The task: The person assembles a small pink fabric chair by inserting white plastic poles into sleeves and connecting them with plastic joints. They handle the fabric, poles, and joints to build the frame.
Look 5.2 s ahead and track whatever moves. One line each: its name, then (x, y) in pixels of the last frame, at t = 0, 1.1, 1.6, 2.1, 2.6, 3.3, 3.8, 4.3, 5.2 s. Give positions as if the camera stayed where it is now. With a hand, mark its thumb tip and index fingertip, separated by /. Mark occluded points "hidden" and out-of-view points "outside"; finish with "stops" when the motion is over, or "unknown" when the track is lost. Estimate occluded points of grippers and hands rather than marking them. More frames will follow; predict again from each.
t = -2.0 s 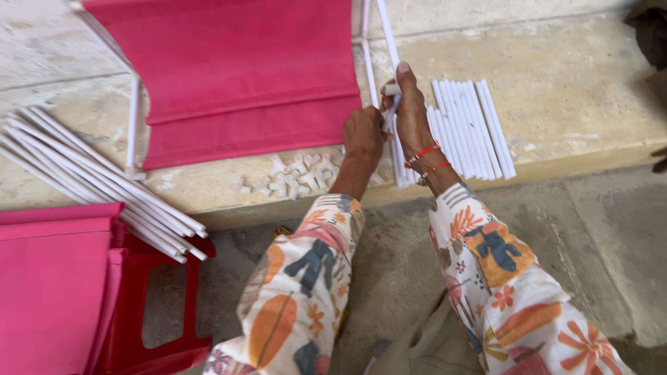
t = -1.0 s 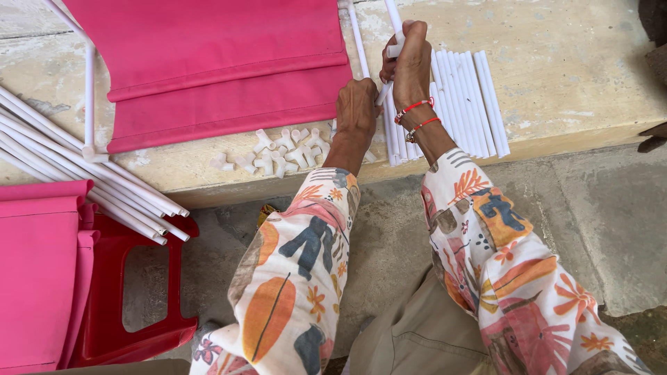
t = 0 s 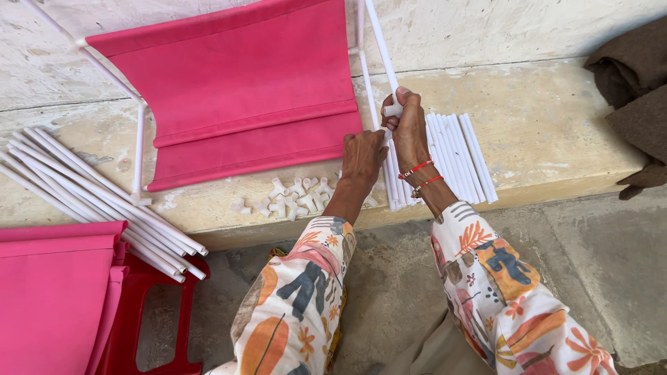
pink fabric frame with white poles: (250, 89) (233, 63) (210, 59) (199, 62) (164, 69) (180, 76) (180, 77) (185, 76) (167, 59)
medium white plastic pole: (369, 92) hidden hidden hidden (321, 41) (324, 56) (329, 70) (334, 63) (324, 54)
short white plastic pole: hidden (380, 110) (377, 105) (365, 104) (350, 91) (351, 92) (357, 93) (359, 87) (349, 80)
white plastic joint: (394, 108) (361, 62) (367, 45) (354, 43) (325, 42) (328, 10) outside outside (348, 8)
left hand: (385, 151)/(381, 142) (397, 125)/(381, 137) (392, 133)/(388, 132) (379, 136)/(383, 135) (379, 106)/(359, 122) (377, 109)/(360, 126) (378, 127)/(362, 128) (358, 129)/(345, 121) (311, 53)/(325, 41)
right hand: (407, 88)/(391, 112) (370, 26)/(358, 69) outside/(360, 32) outside/(345, 34) outside/(312, 36) (301, 10)/(315, 49) outside/(326, 29) outside/(337, 25) (318, 10)/(329, 42)

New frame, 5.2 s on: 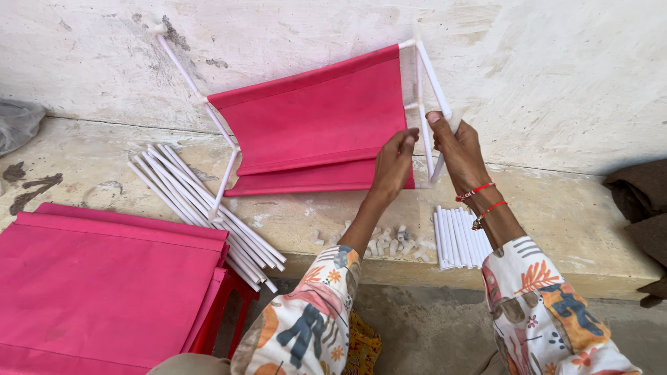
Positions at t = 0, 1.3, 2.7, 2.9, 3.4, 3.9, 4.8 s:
pink fabric frame with white poles: (318, 123) (319, 130) (309, 111) (317, 117) (330, 134) (326, 141) (316, 148)
medium white plastic pole: (426, 141) hidden (450, 117) (447, 123) (440, 163) (430, 175) (418, 185)
short white plastic pole: (441, 160) hidden hidden hidden hidden (441, 192) (432, 170)
white plastic joint: (429, 184) hidden hidden hidden (434, 207) (427, 214) (420, 207)
white plastic joint: (451, 118) (447, 153) (437, 157) (447, 153) (460, 164) (453, 164) (437, 130)
left hand: (409, 138)/(418, 131) (431, 33)/(444, 51) (420, 22)/(420, 35) (438, 51)/(430, 58) (405, 169)/(409, 154) (405, 217)/(409, 213) (405, 212)/(410, 203)
right hand: (433, 115)/(429, 134) (429, 134)/(430, 122) (420, 139)/(412, 148) (431, 135)/(422, 150) (445, 149)/(436, 161) (432, 162)/(437, 156) (415, 209)/(416, 212)

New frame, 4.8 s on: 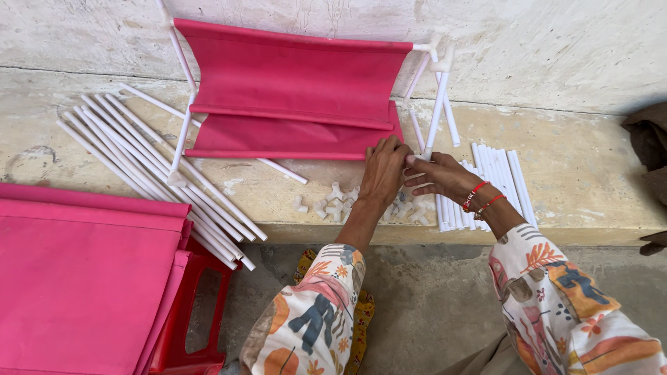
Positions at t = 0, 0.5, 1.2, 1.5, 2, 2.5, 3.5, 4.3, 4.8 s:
pink fabric frame with white poles: (294, 92) (291, 88) (290, 94) (288, 94) (273, 89) (277, 92) (269, 107) (280, 120) (280, 120)
medium white plastic pole: (418, 133) (414, 130) (416, 130) (418, 135) (453, 121) (437, 131) (402, 220) (310, 320) (315, 303)
short white plastic pole: (436, 115) (436, 120) (433, 123) (444, 116) (477, 129) (427, 159) (469, 177) (432, 266) (430, 273)
white plastic joint: (420, 159) (415, 164) (412, 163) (414, 162) hidden hidden (477, 229) (424, 322) (423, 320)
white plastic joint: (444, 63) (447, 77) (442, 83) (458, 71) (478, 93) (387, 156) (438, 117) (437, 211) (434, 233)
left hand: (403, 167)/(409, 156) (396, 170)/(400, 164) (395, 170)/(400, 165) (393, 165)/(397, 163) (364, 157)/(367, 154) (363, 160)/(363, 144) (373, 199)/(395, 145) (402, 359)/(406, 337) (387, 340)/(404, 327)
right hand: (414, 162)/(415, 165) (411, 155)/(413, 168) (412, 154)/(411, 165) (416, 154)/(417, 164) (463, 157)/(466, 165) (460, 170)/(470, 160) (473, 240)/(465, 233) (440, 313)/(409, 316) (436, 300)/(412, 313)

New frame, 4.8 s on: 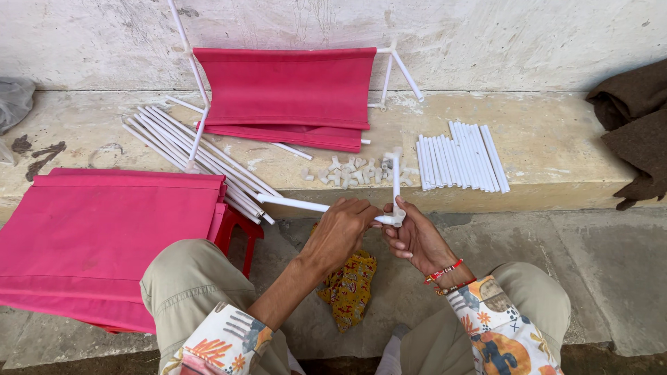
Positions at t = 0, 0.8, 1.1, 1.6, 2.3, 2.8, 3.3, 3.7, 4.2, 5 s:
medium white plastic pole: (317, 207) (296, 238) (275, 242) (361, 248) (342, 215) (472, 151) (456, 154) stops
short white plastic pole: (396, 183) (378, 183) (410, 174) (357, 198) (321, 191) (325, 194) (331, 204) (335, 207) (358, 208) (350, 195)
white plastic joint: (395, 218) (377, 238) (397, 227) (377, 223) (352, 219) (341, 237) (338, 247) (342, 249) (385, 240) (371, 236)
white plastic joint: (395, 154) (375, 136) (417, 125) (346, 157) (288, 164) (307, 152) (321, 160) (326, 163) (331, 169) (331, 151)
left hand: (367, 224)/(378, 214) (351, 236)/(349, 251) (335, 214)/(339, 233) (352, 195)/(362, 195) (322, 167)/(334, 167) (331, 170)/(347, 170) (343, 186)/(355, 185) (346, 189)/(358, 189) (364, 202)/(371, 187) (339, 183)/(335, 178)
right hand: (402, 202)/(387, 215) (371, 221)/(366, 228) (393, 214)/(389, 218) (363, 237)/(357, 229) (367, 273)/(360, 267) (466, 201)/(465, 201) (463, 188)/(468, 188) (459, 192)/(467, 185) (391, 209)/(376, 218) (371, 226)/(357, 234)

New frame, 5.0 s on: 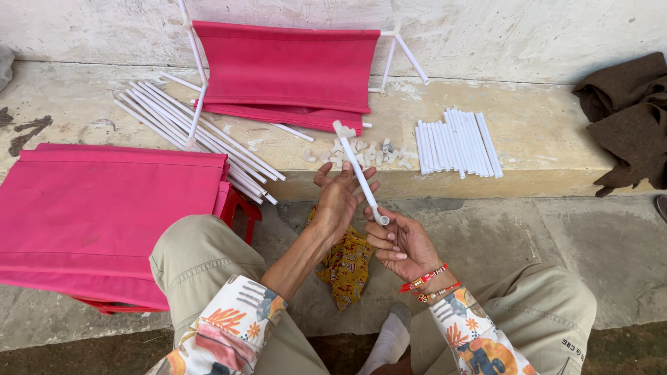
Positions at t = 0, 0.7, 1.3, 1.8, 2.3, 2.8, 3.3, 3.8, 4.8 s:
short white plastic pole: (361, 177) (327, 180) (318, 171) (339, 180) (347, 182) (327, 173) (325, 165) (322, 161) (348, 198)
white plastic joint: (381, 219) (357, 215) (367, 215) (378, 200) (372, 197) (395, 184) hidden hidden hidden
white plastic joint: (343, 131) (296, 148) (287, 138) (327, 136) (342, 139) (308, 132) (310, 121) (304, 117) (335, 164)
left hand: (349, 165)/(343, 160) (328, 166)/(334, 173) (319, 156)/(326, 166) (349, 167)/(357, 175) (371, 184)/(369, 184) (341, 169)/(343, 162) (332, 160)/(343, 154) (319, 151)/(340, 151) (323, 151)/(350, 163)
right hand: (382, 209)/(367, 217) (349, 219)/(353, 212) (363, 223)/(367, 210) (378, 206)/(374, 193) (375, 205)/(381, 193) (402, 187)/(403, 178) (407, 133)/(407, 127) (404, 136)/(404, 133) (360, 215)/(346, 222)

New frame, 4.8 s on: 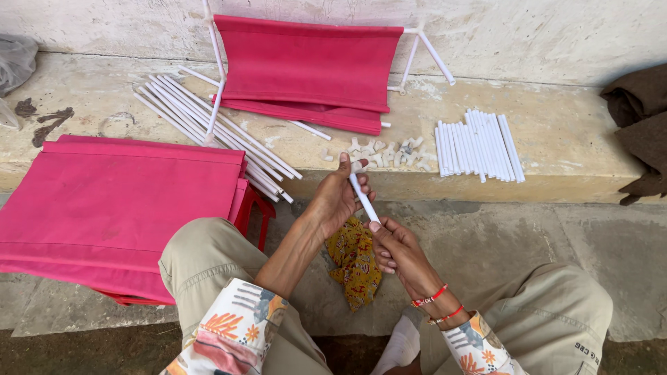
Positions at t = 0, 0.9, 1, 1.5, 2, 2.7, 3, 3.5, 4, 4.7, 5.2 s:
short white plastic pole: (366, 203) (389, 221) (383, 216) (370, 213) (378, 214) (371, 217) (360, 204) (391, 196) (409, 181) (440, 140) (436, 139)
white plastic joint: (353, 168) (370, 172) (368, 171) (347, 178) (361, 178) (352, 180) (326, 164) (355, 173) (360, 169) (360, 170) (367, 174)
left hand: (342, 154)/(368, 167) (358, 168)/(375, 169) (358, 167)/(375, 169) (346, 176)/(361, 173) (353, 169)/(371, 173) (343, 173)/(360, 175) (323, 165)/(335, 162) (386, 184)/(362, 168) (389, 178)/(367, 163) (383, 180)/(368, 166) (370, 187)/(371, 166)
right hand: (377, 222)/(363, 228) (396, 212)/(373, 221) (392, 214)/(365, 217) (372, 218)/(367, 211) (380, 219)/(379, 207) (370, 222)/(369, 203) (384, 224)/(368, 198) (391, 222)/(391, 198) (424, 214)/(424, 204) (437, 159)/(445, 151) (399, 155)/(399, 153)

